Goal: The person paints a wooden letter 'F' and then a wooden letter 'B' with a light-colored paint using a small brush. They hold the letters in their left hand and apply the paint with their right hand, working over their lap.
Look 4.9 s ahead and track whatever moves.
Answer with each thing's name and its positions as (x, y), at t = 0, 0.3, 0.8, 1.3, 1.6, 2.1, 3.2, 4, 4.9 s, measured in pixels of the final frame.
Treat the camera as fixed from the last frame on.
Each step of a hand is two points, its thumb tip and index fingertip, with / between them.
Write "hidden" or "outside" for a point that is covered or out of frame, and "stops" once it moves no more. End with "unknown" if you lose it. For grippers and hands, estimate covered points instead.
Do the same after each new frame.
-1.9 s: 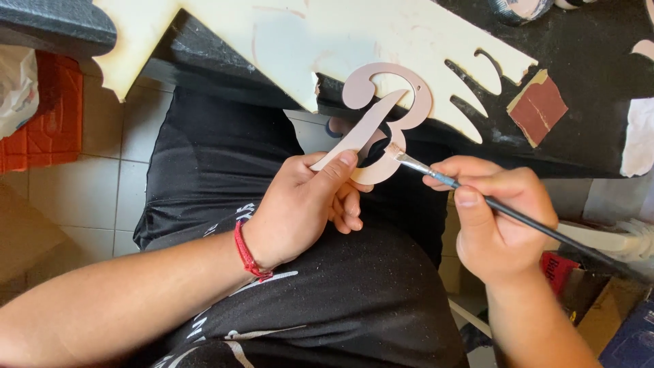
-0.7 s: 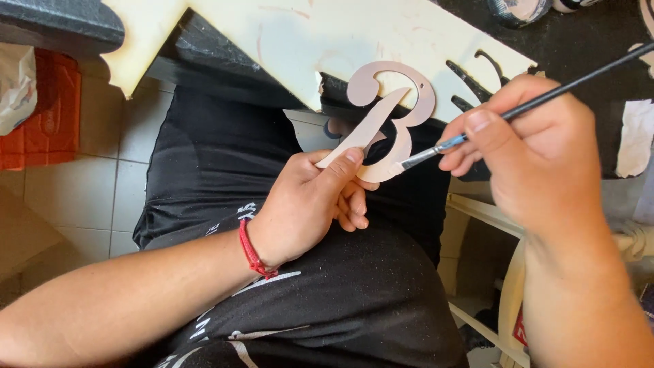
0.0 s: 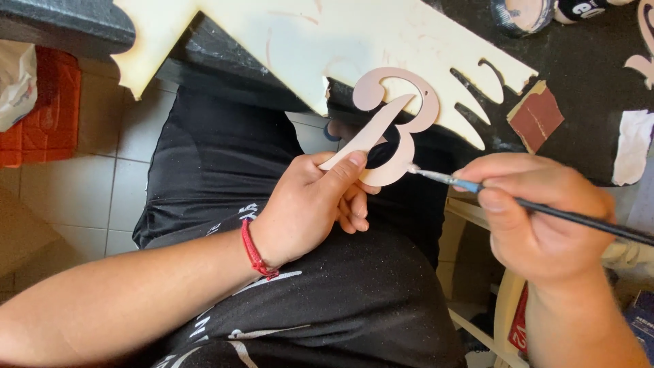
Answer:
pale pink wooden letter B: (380, 123) (378, 122) (391, 122) (389, 112) (385, 107) (389, 102) (420, 97) (417, 104) (411, 106)
small black and blue paintbrush: (531, 205) (601, 180) outside outside outside outside (572, 269) (558, 313) (610, 328)
left hand: (361, 154)/(372, 193) (354, 156)/(368, 194) (357, 163)/(350, 201) (365, 172)/(362, 200) (359, 172)/(380, 175) (378, 174)/(388, 178) (384, 195)/(380, 215) (380, 206)/(374, 225) (373, 206)/(371, 228)
right hand: (486, 195)/(496, 184) (549, 168)/(556, 162) outside outside outside outside (522, 230)/(545, 221) (508, 270)/(525, 261) (536, 252)/(555, 258)

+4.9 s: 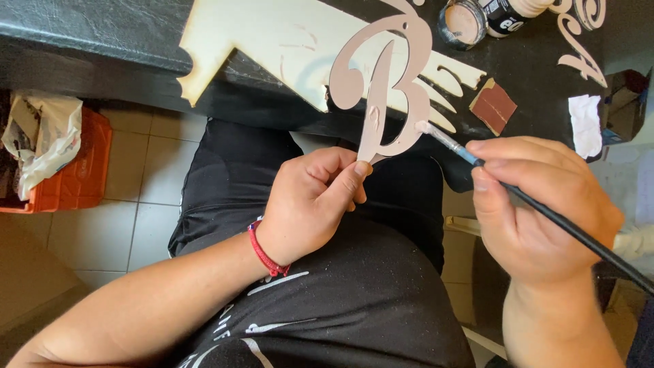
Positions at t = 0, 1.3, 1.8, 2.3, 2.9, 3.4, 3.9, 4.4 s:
pale pink wooden letter B: (379, 87) (386, 103) (389, 101) (387, 100) (394, 106) (393, 105) (395, 106) (387, 105)
small black and blue paintbrush: (536, 204) (531, 227) (516, 211) (580, 186) (574, 190) (564, 207) (564, 230) (576, 222)
left hand: (364, 164)/(365, 186) (359, 172)/(358, 195) (362, 175)/(350, 206) (362, 174)/(359, 198) (366, 178)/(359, 207) (364, 178)/(363, 201) (366, 181)/(370, 201) (365, 181)/(370, 200)
right hand: (478, 165)/(492, 167) (458, 189)/(474, 191) (450, 183)/(474, 181) (540, 158)/(567, 161) (528, 162)/(549, 163) (497, 176)/(518, 177) (506, 195)/(525, 194) (507, 182)/(526, 188)

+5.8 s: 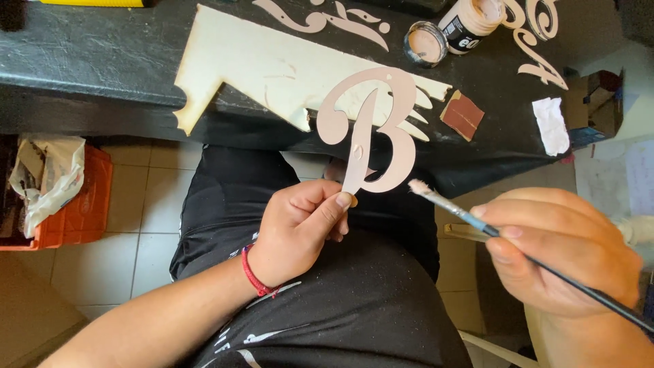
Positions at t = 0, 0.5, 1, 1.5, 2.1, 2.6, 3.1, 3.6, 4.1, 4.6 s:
pale pink wooden letter B: (363, 130) (367, 132) (368, 134) (371, 142) (380, 151) (384, 159) (387, 161) (391, 165) (382, 148) (369, 132)
small black and blue paintbrush: (533, 262) (530, 242) (541, 224) (571, 200) (551, 218) (548, 209) (544, 212) (544, 217) (526, 255) (514, 247)
left hand: (345, 194)/(349, 217) (348, 195)/(350, 218) (350, 200)/(352, 223) (349, 204)/(352, 224) (355, 211)/(347, 240) (358, 217)/(347, 244) (359, 219)/(346, 249) (360, 219)/(348, 249) (358, 209)/(344, 235) (352, 198)/(353, 217)
right hand: (496, 242)/(506, 232) (485, 220)/(497, 214) (480, 198)/(496, 194) (537, 178)/(557, 175) (484, 195)/(497, 192) (460, 186)/(488, 185) (454, 183)/(482, 188) (456, 188)/(483, 190) (485, 237)/(508, 222) (468, 226)/(493, 220)

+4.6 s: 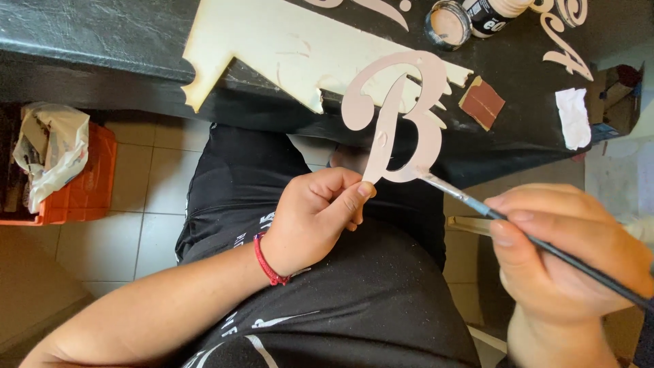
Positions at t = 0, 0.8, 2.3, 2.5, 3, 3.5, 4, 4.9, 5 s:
pale pink wooden letter B: (388, 117) (390, 122) (394, 122) (390, 120) (391, 120) (390, 119) (390, 117) (400, 127) (404, 132)
small black and blue paintbrush: (542, 243) (513, 242) (491, 272) (510, 263) (525, 243) (533, 250) (509, 272) (519, 253) (520, 250)
left hand: (367, 186)/(366, 205) (365, 185)/(352, 213) (368, 186)/(358, 215) (364, 186)/(361, 208) (365, 185)/(360, 211) (365, 183)/(362, 208) (362, 184)/(362, 206) (369, 192)/(355, 223) (371, 195)/(357, 226)
right hand: (491, 219)/(520, 214) (471, 219)/(493, 212) (436, 234)/(458, 238) (448, 218)/(469, 226) (473, 204)/(493, 216) (480, 207)/(498, 214) (459, 225)/(463, 232) (462, 231)/(472, 228) (450, 224)/(455, 216)

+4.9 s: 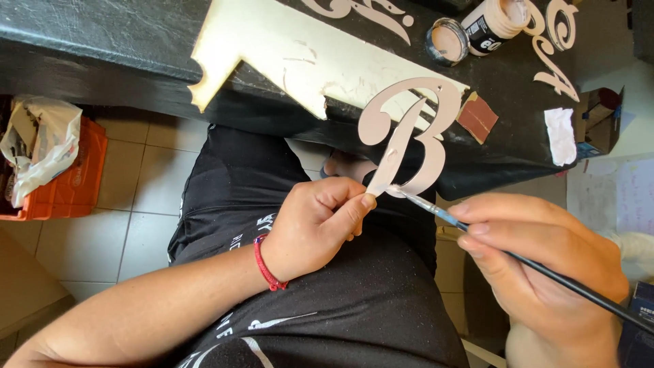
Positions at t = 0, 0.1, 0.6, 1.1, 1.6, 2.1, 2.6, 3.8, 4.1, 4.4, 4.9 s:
pale pink wooden letter B: (403, 134) (406, 139) (406, 143) (406, 147) (405, 155) (404, 154) (409, 160) (413, 168) (404, 164) stops
small black and blue paintbrush: (516, 257) (518, 253) (533, 236) (560, 198) (552, 172) (490, 287) (548, 208) (555, 229) (585, 204) (540, 255) (578, 219)
left hand: (371, 196)/(356, 225) (373, 199)/(357, 229) (370, 201)/(356, 229) (371, 204)/(356, 234) (372, 209)/(354, 242) (370, 208)/(355, 238) (374, 213)/(357, 243) (377, 222)/(357, 251) stops
right hand: (462, 235)/(472, 232) (451, 228)/(457, 220) (464, 219)/(476, 208) (511, 182)/(543, 176) (497, 146)/(518, 149) (422, 245)/(448, 243) (494, 178)/(512, 178) (484, 190)/(504, 194) (536, 175)/(568, 172) (472, 195)/(492, 200) (509, 177)/(529, 180)

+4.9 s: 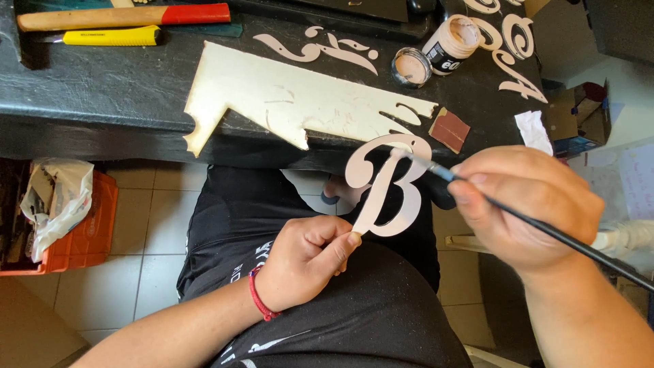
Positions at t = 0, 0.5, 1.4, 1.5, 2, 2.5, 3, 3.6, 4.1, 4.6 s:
pale pink wooden letter B: (381, 184) (388, 188) (383, 186) (384, 185) (380, 178) (381, 174) (381, 173) (369, 163) (335, 142) (371, 139)
small black and blue paintbrush: (519, 215) (528, 171) (541, 179) (522, 208) (493, 252) (480, 244) (468, 243) (472, 273) (534, 233) (482, 196)
left hand: (357, 234)/(344, 262) (359, 237)/(346, 265) (360, 236)/(345, 262) (359, 235)/(347, 261) (357, 231)/(344, 257) (356, 227)/(343, 253) (354, 228)/(346, 248) (351, 222)/(348, 237) (341, 194)/(346, 211) (378, 210)/(370, 228)
right hand: (457, 184)/(476, 186) (474, 163)/(497, 160) (505, 172)/(535, 164) (480, 198)/(500, 188) (463, 245)/(474, 232) (442, 233)/(457, 228) (421, 233)/(440, 228) (419, 250)/(431, 250) (554, 249)/(546, 228) (458, 186)/(467, 180)

